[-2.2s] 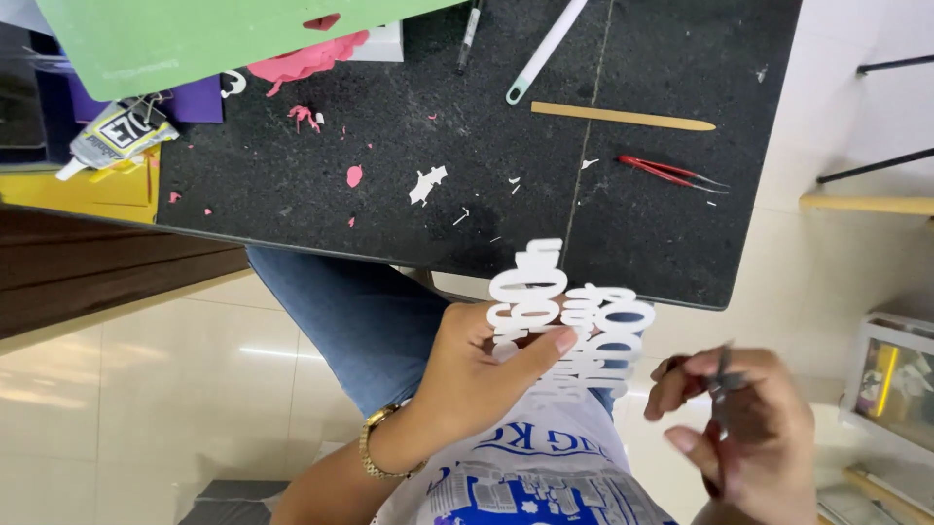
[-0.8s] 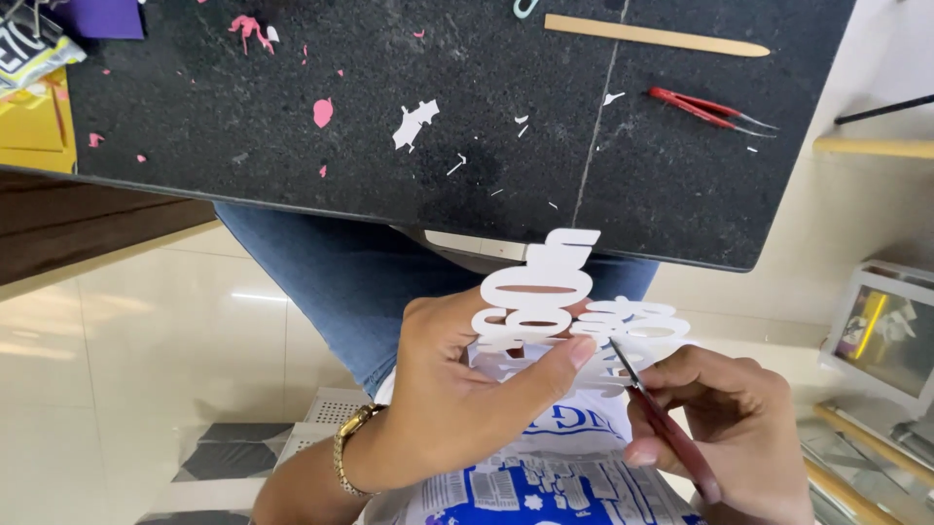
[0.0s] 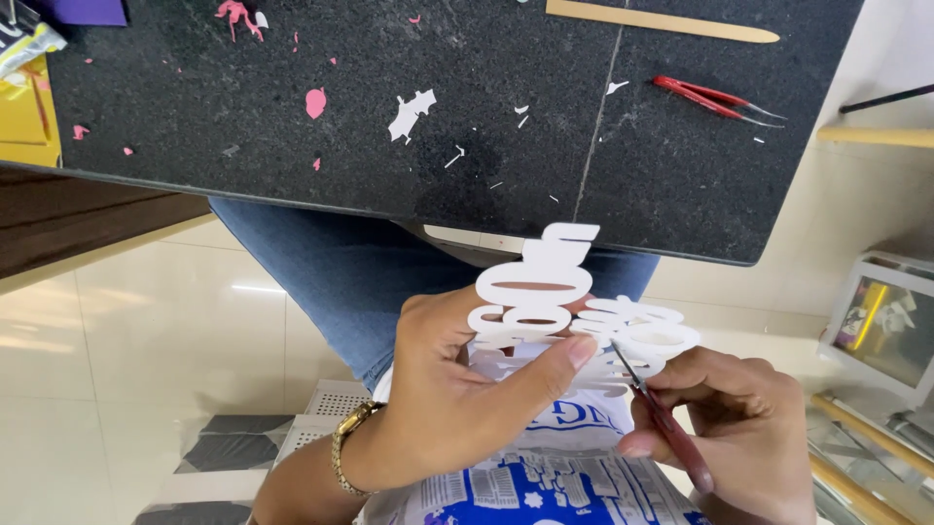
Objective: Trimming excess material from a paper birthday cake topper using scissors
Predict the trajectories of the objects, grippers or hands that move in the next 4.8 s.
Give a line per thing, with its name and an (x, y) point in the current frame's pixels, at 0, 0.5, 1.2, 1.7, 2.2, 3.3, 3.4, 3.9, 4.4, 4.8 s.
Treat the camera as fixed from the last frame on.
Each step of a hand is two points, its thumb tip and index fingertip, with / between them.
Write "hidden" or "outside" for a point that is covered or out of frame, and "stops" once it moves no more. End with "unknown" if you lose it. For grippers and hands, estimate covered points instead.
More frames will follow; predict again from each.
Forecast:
white paper birthday cake topper: (575, 315) (558, 289) (581, 309) (568, 290) (592, 310) (566, 296) (577, 321) (686, 273) (725, 290) (721, 284)
red-handled scissors: (652, 403) (783, 368) (681, 320) (676, 349) (744, 292) (696, 297) (704, 314) (904, 395) (633, 418) (629, 409)
left hand: (585, 343)/(576, 292) (575, 312)/(565, 273) (600, 315)/(590, 293) (584, 302)/(577, 268) (593, 329)/(590, 299) (578, 321)/(578, 279) (555, 359)/(574, 271) (582, 317)/(582, 282) (597, 351)/(602, 294) (599, 347)/(603, 300)
right hand: (619, 451)/(649, 396) (675, 375)/(745, 337) (613, 314)/(685, 293) (621, 326)/(671, 302) (677, 324)/(713, 261) (627, 314)/(662, 275) (639, 326)/(671, 284) (859, 452)/(903, 359) (611, 462)/(625, 403) (610, 455)/(618, 397)

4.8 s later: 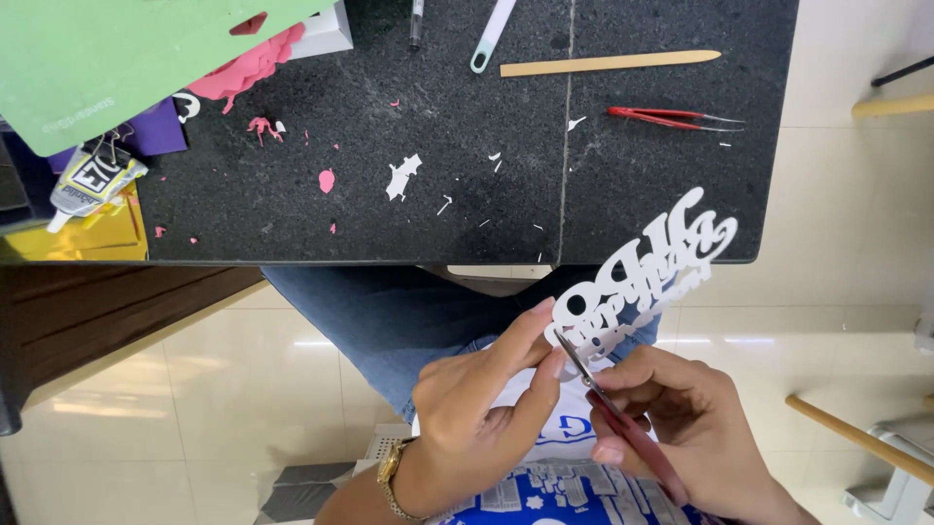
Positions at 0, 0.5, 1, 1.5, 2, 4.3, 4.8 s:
white paper birthday cake topper: (639, 283) (648, 287) (653, 296) (575, 254) (616, 274) hidden (651, 269)
red-handled scissors: (607, 405) (607, 403) (609, 411) (636, 429) (615, 407) (589, 372) (605, 390)
left hand: (553, 349)/(539, 308) (561, 355)/(546, 313) (552, 348)/(539, 305) (511, 322)/(505, 295) (533, 339)/(516, 297) unknown
right hand: (591, 448)/(599, 396) (591, 447)/(597, 390) (591, 453)/(595, 394) (628, 480)/(622, 418) (598, 454)/(604, 392) (590, 392)/(574, 349) (583, 421)/(591, 366)

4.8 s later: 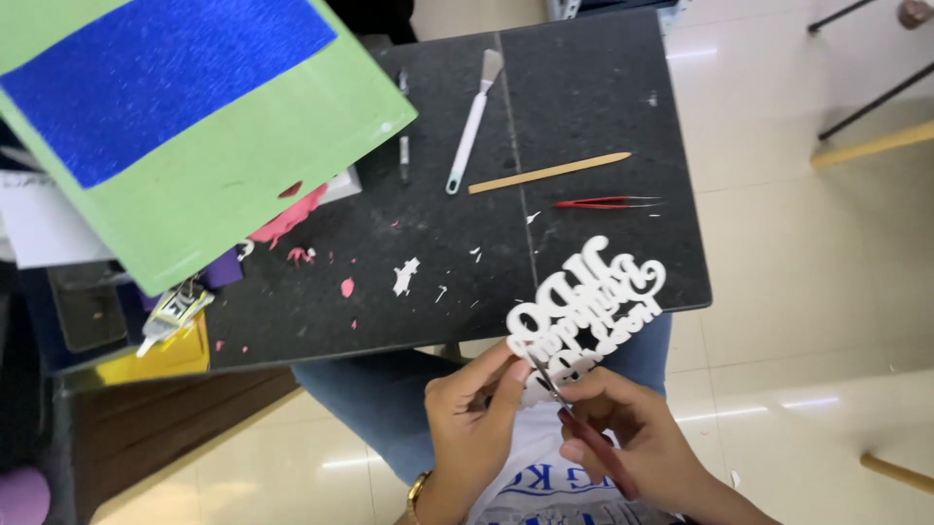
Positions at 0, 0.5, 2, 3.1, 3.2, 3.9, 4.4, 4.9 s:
white paper birthday cake topper: (584, 314) (598, 328) (602, 330) (594, 330) (594, 332) (577, 330) (573, 327) (531, 352)
red-handled scissors: (575, 420) (576, 422) (575, 422) (571, 424) (572, 425) (644, 409) (658, 353) (614, 363)
left hand: (520, 364)/(520, 331) (529, 380)/(522, 347) (530, 383)/(527, 352) (526, 392)/(516, 364) (525, 391)/(517, 364) (511, 383)/(485, 352) (535, 385)/(521, 349) (433, 350)/(456, 340)
right hand: (560, 449)/(561, 401) (566, 455)/(566, 407) (561, 455)/(562, 401) (547, 439)/(561, 391) (545, 447)/(561, 393) (619, 448)/(632, 378) (607, 361)/(646, 329) (573, 377)/(604, 337)

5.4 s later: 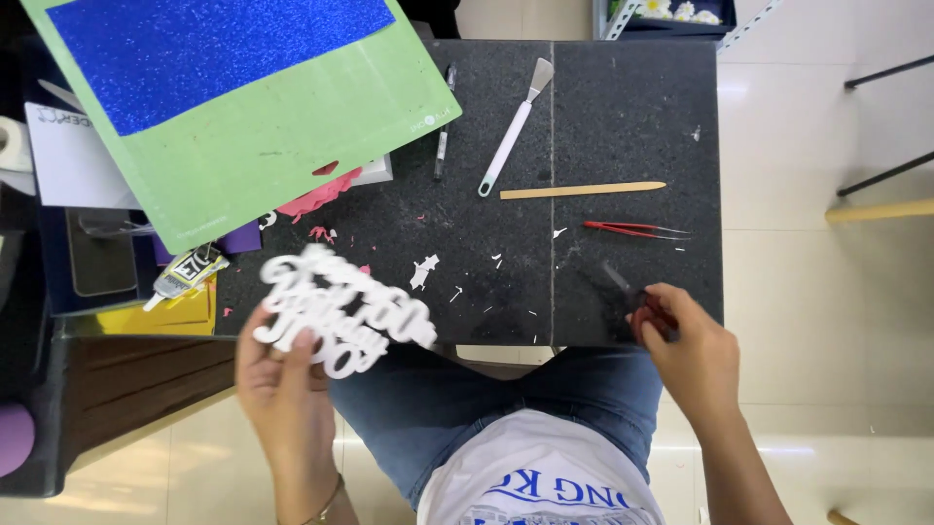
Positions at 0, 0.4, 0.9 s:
white paper birthday cake topper: (339, 312) (513, 314) (802, 317)
red-handled scissors: (642, 303) (640, 279) (646, 274)
left hand: (308, 335)/(267, 306) (493, 337)/(471, 312) (592, 350)/(583, 292)
right hand: (647, 325)/(650, 292) (665, 283)/(657, 262) (811, 321)/(814, 315)

